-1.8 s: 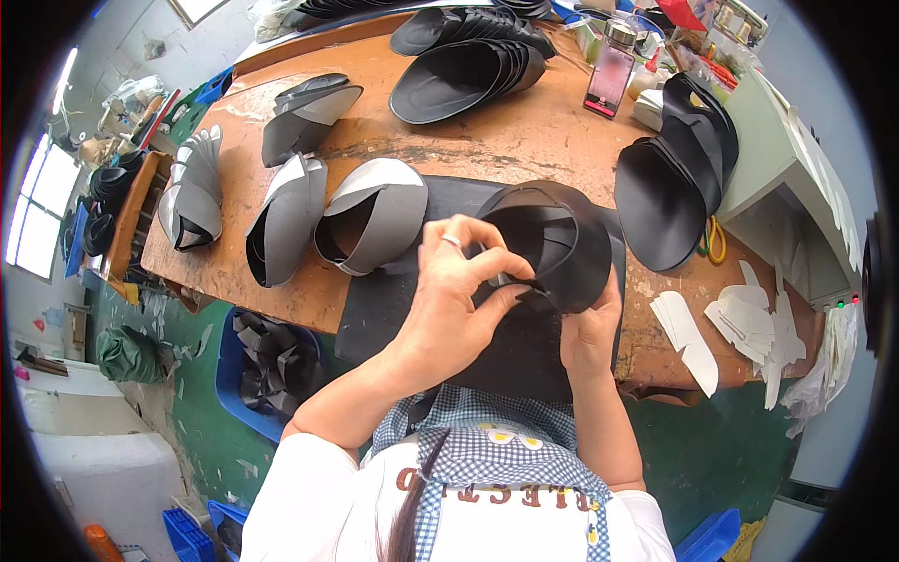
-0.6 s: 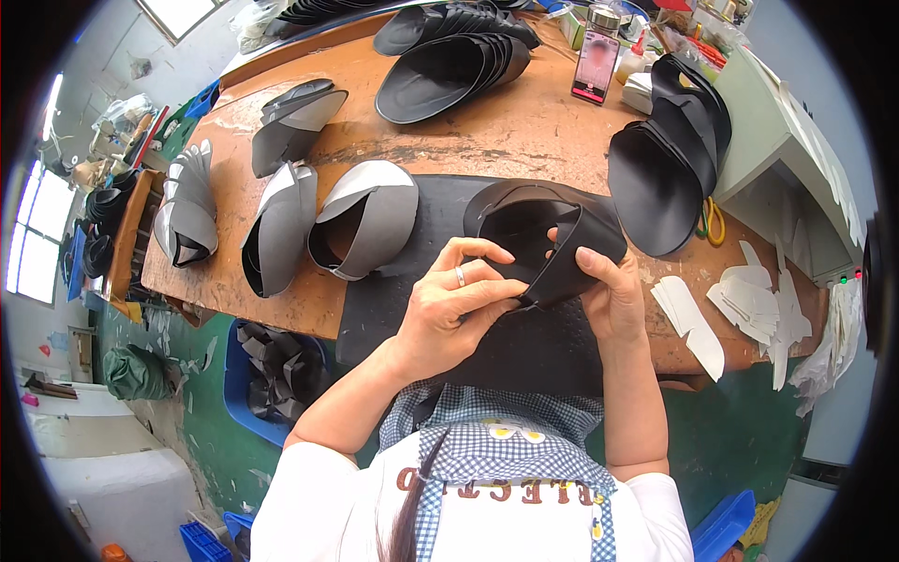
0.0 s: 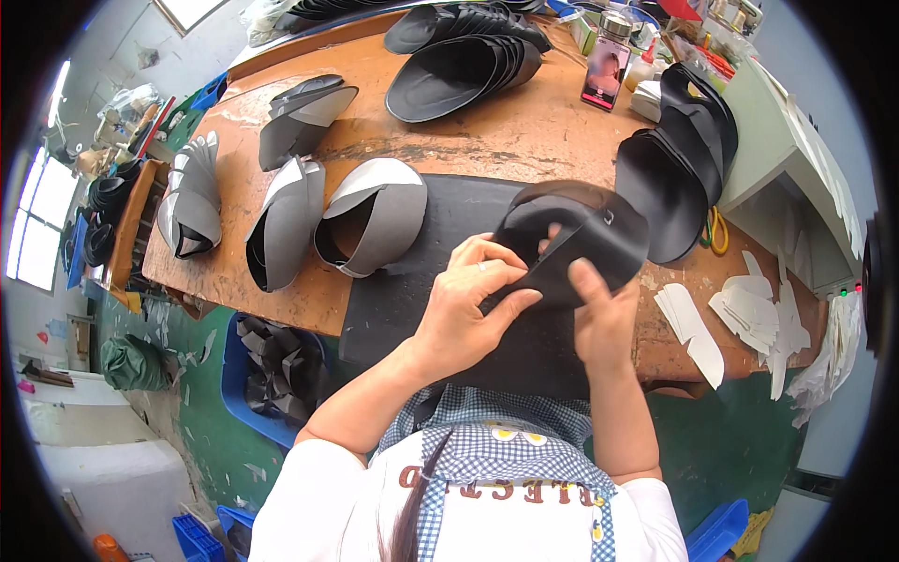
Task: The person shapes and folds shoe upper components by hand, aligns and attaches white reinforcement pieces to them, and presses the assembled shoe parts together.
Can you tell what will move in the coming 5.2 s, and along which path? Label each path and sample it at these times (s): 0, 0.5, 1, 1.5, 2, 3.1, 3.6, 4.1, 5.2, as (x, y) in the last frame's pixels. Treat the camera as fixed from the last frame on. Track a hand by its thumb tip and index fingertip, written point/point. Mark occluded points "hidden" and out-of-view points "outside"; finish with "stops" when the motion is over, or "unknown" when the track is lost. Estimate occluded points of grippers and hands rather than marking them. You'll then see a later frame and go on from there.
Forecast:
black leather shoe upper: (569, 242) (578, 228) (559, 218) (520, 209) (559, 204) (494, 238) (474, 246) (483, 254) (483, 239)
left hand: (531, 307)/(528, 278) (533, 308)/(541, 278) (529, 282)/(524, 268) (500, 279)/(505, 269) (507, 269)/(498, 249) (488, 274)/(502, 240) (485, 306)/(499, 251) (460, 335)/(493, 284) (494, 302)/(495, 282)
right hand: (571, 262)/(574, 230) (589, 240)/(590, 221) (544, 252)/(575, 219) (586, 208)/(601, 191) (542, 290)/(559, 266) (524, 321)/(540, 304) (506, 328)/(524, 313) (508, 342)/(526, 330) (496, 333)/(515, 328)

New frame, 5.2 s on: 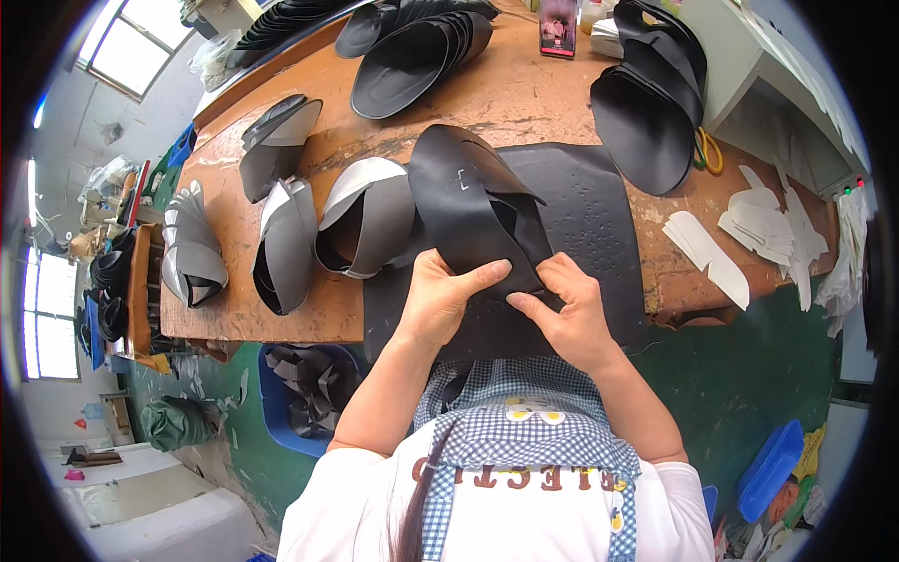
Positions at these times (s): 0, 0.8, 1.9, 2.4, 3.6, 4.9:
black leather shoe upper: (478, 211) (487, 212) (470, 214) (465, 226) (455, 222) (449, 219)
left hand: (503, 270)/(500, 251) (442, 231)/(478, 218) (470, 259)/(467, 234) (478, 283)/(480, 241) (425, 230)/(457, 225) (477, 260)/(468, 237)
right hand: (513, 301)/(531, 291) (523, 286)/(542, 293) (519, 282)/(530, 286) (521, 281)/(530, 271) (513, 283)/(531, 248) (498, 289)/(506, 286)

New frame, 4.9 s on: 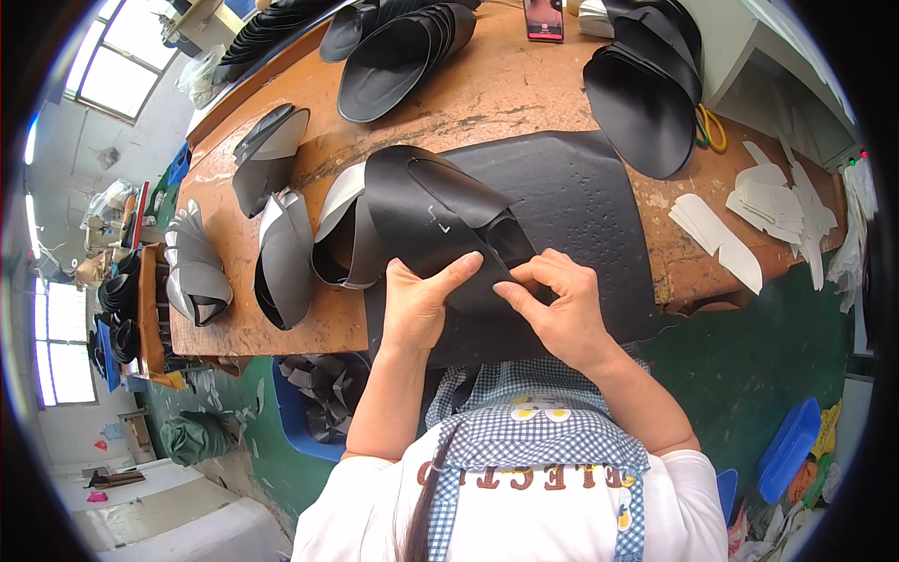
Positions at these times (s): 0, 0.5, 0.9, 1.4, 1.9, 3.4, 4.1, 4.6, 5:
black leather shoe upper: (445, 221) (476, 199) (544, 156) (591, 213) (589, 204) (554, 254) (553, 228) (545, 222) (563, 217)
left hand: (477, 262)/(466, 238) (521, 253)/(443, 195) (544, 291)/(542, 265) (499, 291)/(509, 278) (502, 291)/(512, 283) (438, 307)/(451, 289) (456, 302)/(458, 279) (466, 302)/(463, 286) (477, 309)/(480, 296)
right hand: (501, 290)/(510, 287) (524, 259)/(529, 270) (591, 224)/(577, 222) (551, 290)/(543, 275) (533, 270)/(525, 262) (480, 307)/(470, 280) (486, 292)/(478, 282) (492, 296)/(493, 289) (505, 306)/(508, 300)

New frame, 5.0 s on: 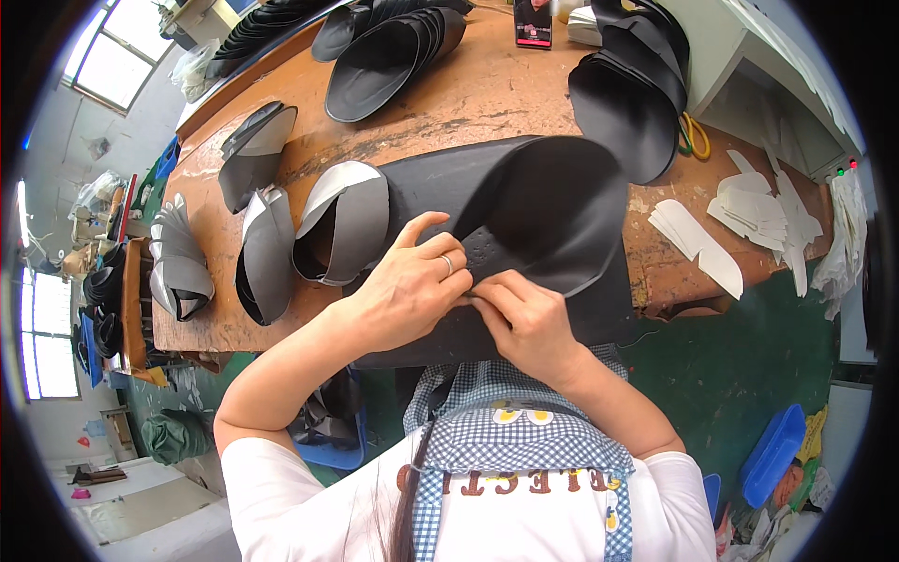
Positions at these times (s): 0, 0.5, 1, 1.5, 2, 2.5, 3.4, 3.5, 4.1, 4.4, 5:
black leather shoe upper: (541, 218) (538, 339) (572, 299) (583, 294) (587, 288) (571, 292) (582, 281) (578, 282) (582, 281) (576, 280) (527, 289)
left hand: (453, 308)/(456, 294) (457, 344)/(452, 338) (469, 303)/(463, 300) (469, 292)/(462, 292) (478, 287)/(468, 282) (475, 286)/(471, 282) (472, 284)/(463, 277) (471, 281)/(462, 274) (471, 276)/(464, 273) (468, 281)/(458, 269) (443, 258)/(443, 245)
right hand: (481, 305)/(484, 299) (499, 344)/(490, 309) (485, 302)/(486, 286) (491, 285)/(496, 281) (493, 283)/(488, 274) (487, 285)/(484, 272) (494, 269)/(491, 263) (497, 268)/(493, 264) (494, 267)/(492, 266) (484, 273)/(484, 267) (471, 293)/(470, 261)

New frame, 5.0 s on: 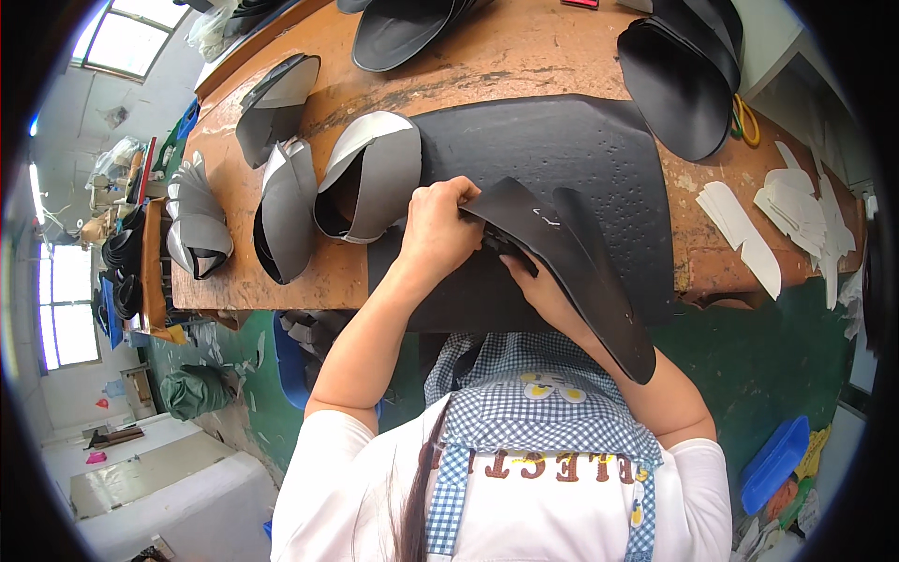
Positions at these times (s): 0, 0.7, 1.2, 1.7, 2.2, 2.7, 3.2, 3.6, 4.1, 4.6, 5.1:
black leather shoe upper: (565, 260) (576, 233) (599, 213) (588, 170) (593, 171) (537, 219) (479, 229) (481, 228) (551, 174) (555, 211) (555, 214)
left hand: (476, 219)/(477, 206) (488, 211)/(484, 209) (495, 206)/(488, 221) (505, 262)/(535, 235) (520, 281)/(526, 256) (455, 269)/(459, 243) (594, 276)/(564, 235) (566, 229)/(551, 226) (435, 136)/(442, 149) (536, 286)/(525, 225) (548, 296)/(532, 227)
right hand: (506, 259)/(506, 225) (517, 246)/(515, 226) (517, 250)/(521, 248) (524, 268)/(546, 258) (531, 276)/(542, 268) (632, 199)/(632, 189) (592, 211)/(588, 198) (573, 221)/(573, 205) (638, 199)/(658, 182) (582, 281)/(590, 229) (606, 236)/(617, 223)

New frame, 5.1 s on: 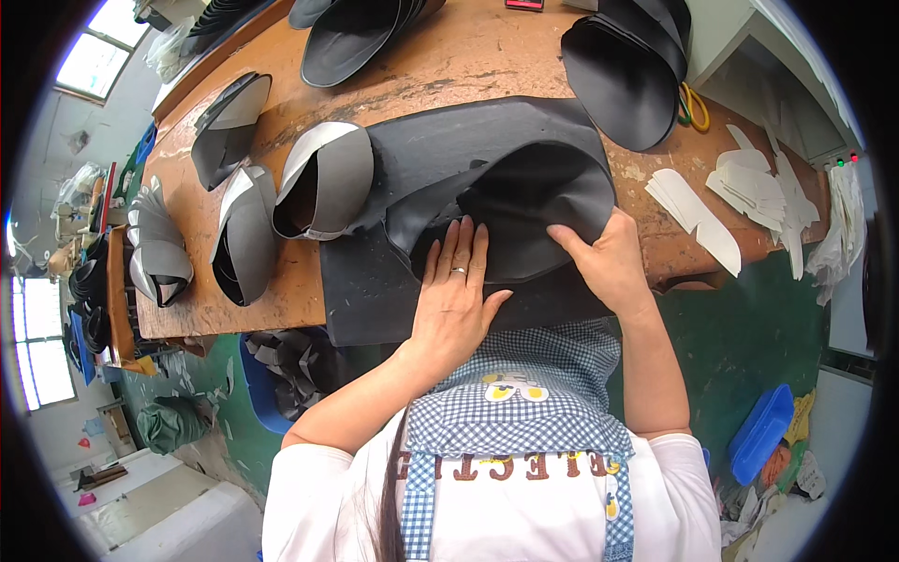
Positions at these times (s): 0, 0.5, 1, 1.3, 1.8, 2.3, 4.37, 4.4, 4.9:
black leather shoe upper: (503, 214) (502, 211) (506, 199) (492, 192) (483, 206) (490, 213) (515, 190) stops
left hand: (503, 295)/(481, 229) (537, 308)/(522, 234) (546, 303)/(524, 231) (513, 257)/(508, 227) (447, 210)/(441, 211) (515, 305)/(487, 223) (517, 254)/(491, 234) (518, 260)/(489, 231) (522, 277)/(489, 214)
right hand: (555, 231)/(566, 217) (552, 240)/(563, 216) (556, 235)/(574, 218) (532, 253)/(534, 239) (502, 291)/(500, 251) (537, 262)/(545, 241) (508, 258)/(514, 234) (515, 254)/(518, 233) (536, 251)/(559, 212)

